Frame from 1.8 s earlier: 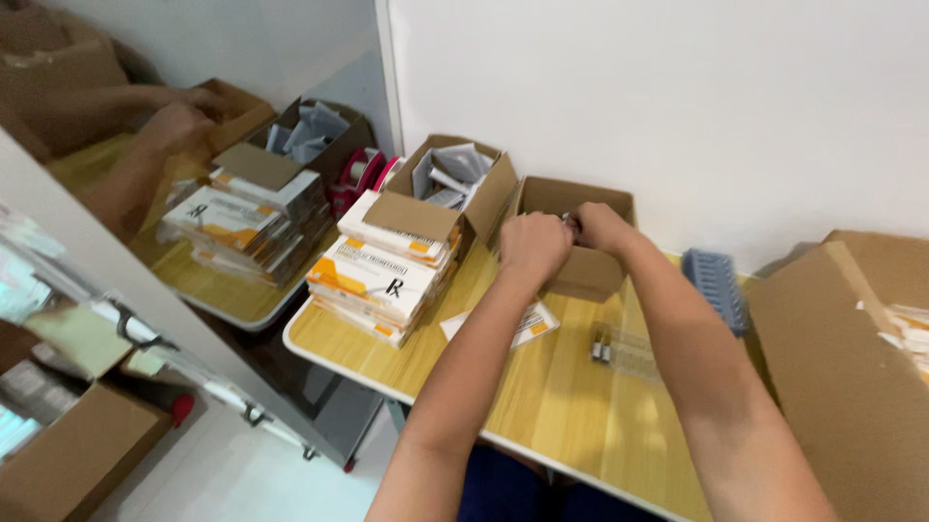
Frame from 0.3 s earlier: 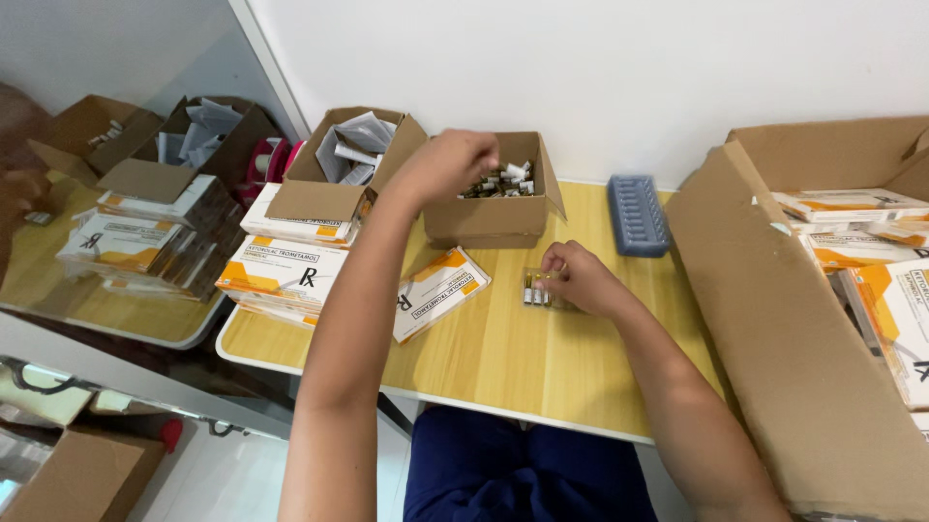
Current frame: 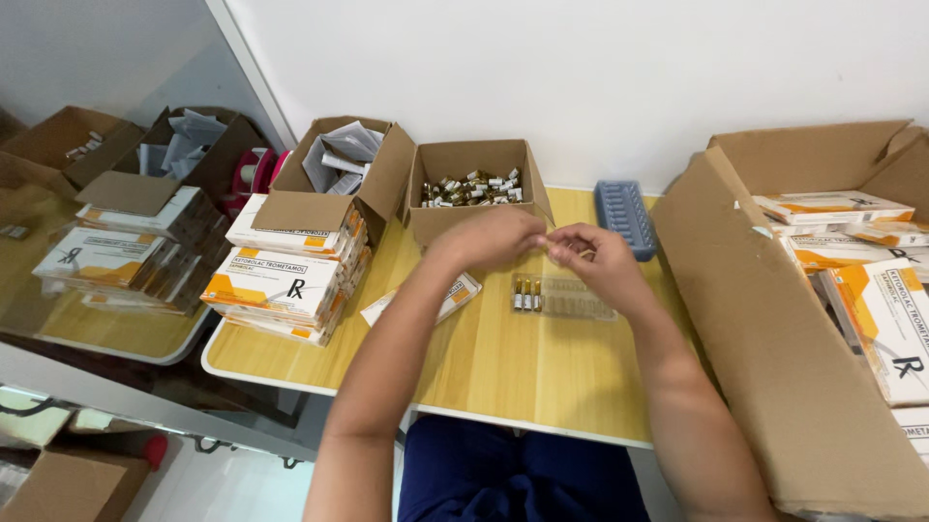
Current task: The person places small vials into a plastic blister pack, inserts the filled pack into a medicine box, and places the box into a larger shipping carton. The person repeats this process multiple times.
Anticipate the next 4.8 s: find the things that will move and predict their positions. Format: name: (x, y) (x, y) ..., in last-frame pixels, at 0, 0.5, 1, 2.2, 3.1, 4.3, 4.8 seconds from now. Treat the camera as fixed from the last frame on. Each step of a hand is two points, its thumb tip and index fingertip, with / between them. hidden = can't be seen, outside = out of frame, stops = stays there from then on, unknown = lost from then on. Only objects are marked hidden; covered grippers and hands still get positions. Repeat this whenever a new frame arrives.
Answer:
small amber vial with white label: (549, 242) (554, 293) (548, 295) hidden (562, 279) stops
left hand: (545, 243)/(530, 246) (537, 300)/(538, 268) (537, 301)/(535, 270) (450, 180)/(451, 181) (499, 189)/(489, 188) (454, 200)/(450, 192) (457, 187)/(455, 184)
right hand: (556, 248)/(552, 241) (551, 281)/(549, 270) (550, 285)/(551, 271) (540, 306)/(546, 290) (559, 241)/(566, 223) (563, 280)/(562, 265) (561, 274)/(568, 259)

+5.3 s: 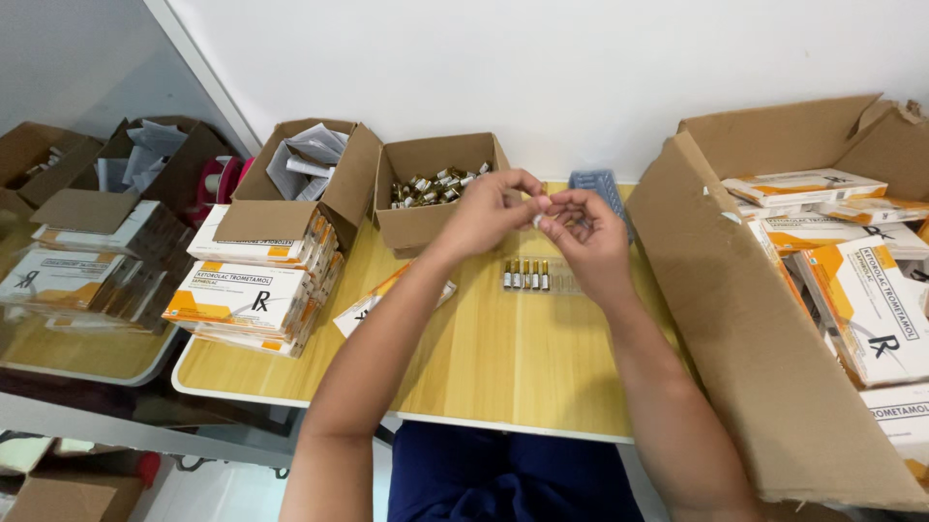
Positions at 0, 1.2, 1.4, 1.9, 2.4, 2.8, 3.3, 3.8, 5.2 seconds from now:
small amber vial with white label: (539, 216) (552, 280) stops
small amber vial with white label: hidden hidden hidden hidden hidden hidden (533, 230) (535, 257) (552, 283)
left hand: (547, 202)/(540, 200) (539, 296)/(538, 265) (528, 253)/(525, 228) (419, 191)/(417, 186) (433, 203)/(426, 189) (428, 196)/(427, 192) (526, 236)/(529, 233) (542, 281)/(534, 238) (439, 205)/(437, 197)
right hand: (544, 221)/(553, 199) (554, 270)/(556, 257) (555, 276)/(552, 271) (538, 273)/(546, 262) (533, 271)/(543, 256) (533, 272)/(543, 257) (523, 241)/(528, 215) (544, 262)/(540, 243) (538, 268)/(547, 260)

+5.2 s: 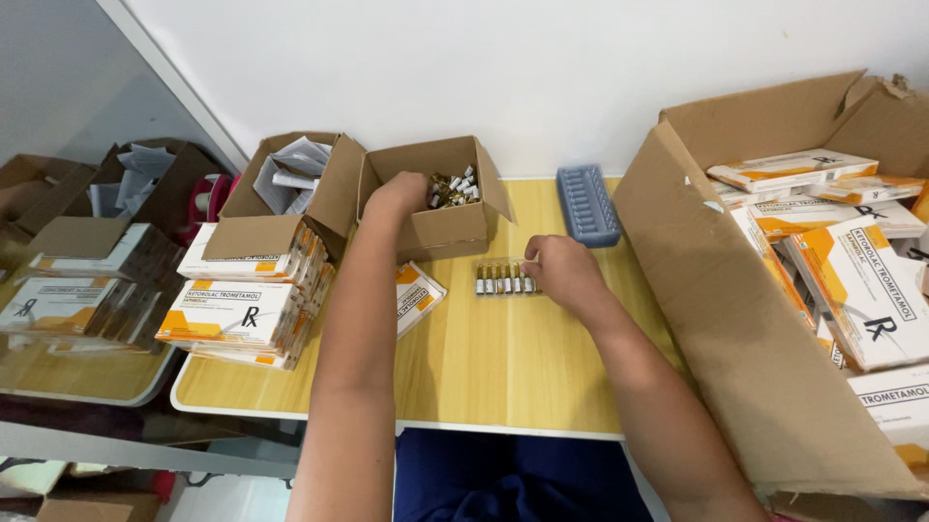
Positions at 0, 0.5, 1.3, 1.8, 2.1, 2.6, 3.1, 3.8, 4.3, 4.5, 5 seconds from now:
small amber vial with white label: hidden hidden (437, 147) (550, 253) (539, 276) (541, 270) (535, 286) stops
small amber vial with white label: hidden hidden hidden hidden hidden hidden hidden hidden (519, 227) (523, 250) (547, 272)
left hand: (425, 208)/(423, 200) (421, 212)/(417, 202) (427, 145)/(424, 142) (536, 285)/(526, 238) (529, 301)/(523, 256) (535, 295)/(529, 251) (409, 211)/(412, 203) (413, 214)/(408, 207) (500, 223)/(497, 220) (518, 249)/(511, 245) (520, 304)/(516, 268)
right hand: (523, 266)/(533, 257) (521, 268)/(530, 257) (520, 226)/(524, 207) (551, 242)/(552, 242) (545, 270)/(544, 256) (546, 275)/(548, 263) (528, 254)/(538, 239) (523, 263)/(533, 247) (512, 238)/(516, 215) (519, 258)/(522, 244) (548, 269)/(546, 256)

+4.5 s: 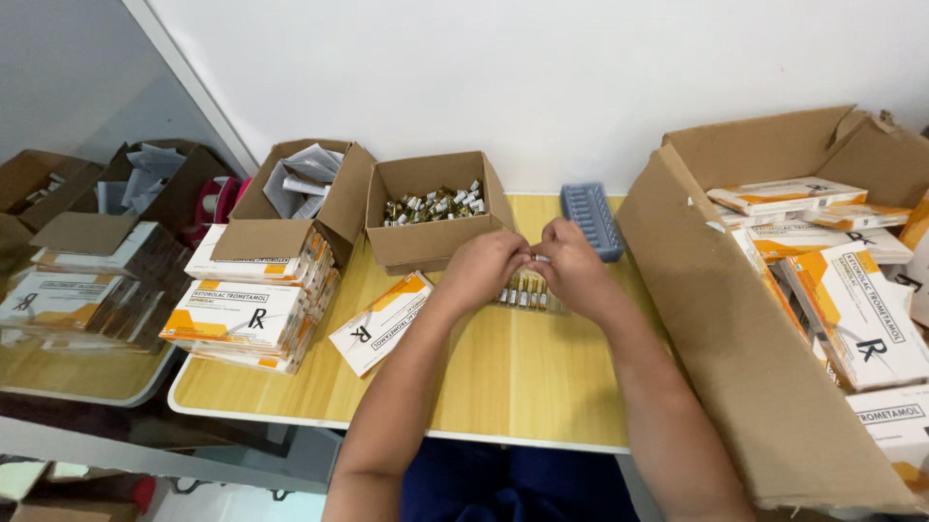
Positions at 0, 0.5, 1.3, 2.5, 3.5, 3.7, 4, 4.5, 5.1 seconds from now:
small amber vial with white label: (537, 258) (556, 281) (547, 297) stops
small amber vial with white label: hidden hidden hidden hidden hidden hidden hidden (462, 161) (555, 256)
left hand: (531, 257)/(524, 253) (528, 312)/(525, 276) (523, 316)/(524, 276) (518, 320)/(524, 281) (518, 260)/(516, 237) (435, 189)/(433, 178) (428, 214)/(428, 208) (474, 164)/(469, 163) (544, 279)/(534, 253)
right hand: (531, 266)/(534, 252) (556, 279)/(555, 266) (550, 295)/(556, 271) (552, 285)/(554, 284) (549, 291)/(554, 282) (548, 255)/(561, 252) (540, 260)/(554, 256) (537, 235)/(547, 216) (553, 268)/(555, 247)

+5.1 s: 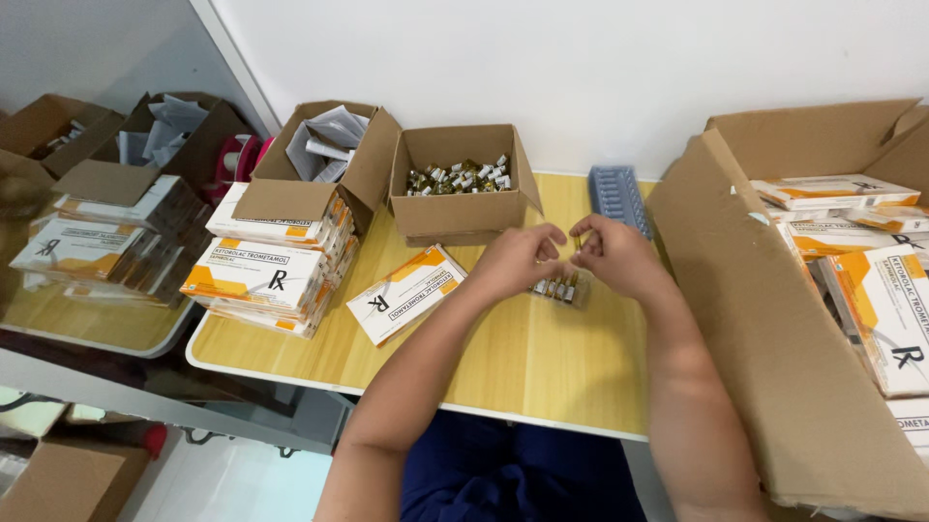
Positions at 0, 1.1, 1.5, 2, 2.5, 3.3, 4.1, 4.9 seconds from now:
clear plastic blister tray: (553, 287) (563, 282) (560, 282) (526, 273) (528, 275) (529, 276) (548, 275) (539, 298)
white and orange medicine box: (406, 293) (406, 293) (406, 293) (417, 305) (424, 323) stops
folded paper leaflet: hidden hidden hidden hidden hidden (345, 152) (522, 264) (509, 296)
small amber vial with white label: (578, 249) (591, 276) (591, 278) hidden hidden hidden hidden hidden
left hand: (566, 272)/(557, 245) (549, 304)/(548, 275) (543, 301)/(548, 278) (446, 318)/(439, 265) (358, 159)/(353, 147) (348, 171)/(349, 161) (494, 292)/(504, 292) (494, 303)/(495, 276)
right hand: (575, 261)/(578, 240) (585, 283)/(588, 264) (581, 279)/(588, 265) (544, 274)/(550, 248) (539, 285)/(541, 262) (538, 289)/(541, 263) (570, 305)/(566, 267) (569, 327)/(552, 291)

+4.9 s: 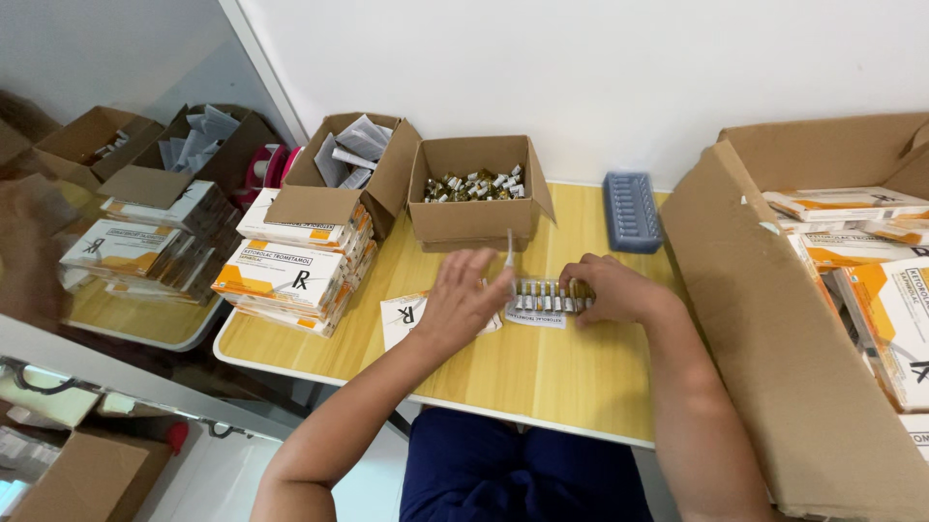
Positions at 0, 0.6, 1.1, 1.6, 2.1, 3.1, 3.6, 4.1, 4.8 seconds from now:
clear plastic blister tray: (553, 297) (567, 299) hidden hidden hidden hidden hidden hidden (543, 313)
folded paper leaflet: (523, 293) (537, 299) (532, 299) (535, 283) (538, 279) (529, 288) (527, 289) (521, 304) (513, 314)
left hand: (508, 300)/(510, 273) (526, 334)/(522, 294) (481, 345)/(490, 275) (482, 343)/(500, 312) (481, 340)/(511, 323) (476, 343)/(508, 327) (471, 344)/(509, 329) (462, 341)/(503, 283) (456, 339)/(500, 274)
right hand: (582, 327)/(565, 291) (573, 334)/(561, 273) (553, 334)/(539, 294) (551, 316)/(548, 280) (551, 305)/(551, 276) (549, 320)/(530, 280) (546, 320)/(526, 285) (541, 334)/(514, 305) (540, 341)/(509, 309)

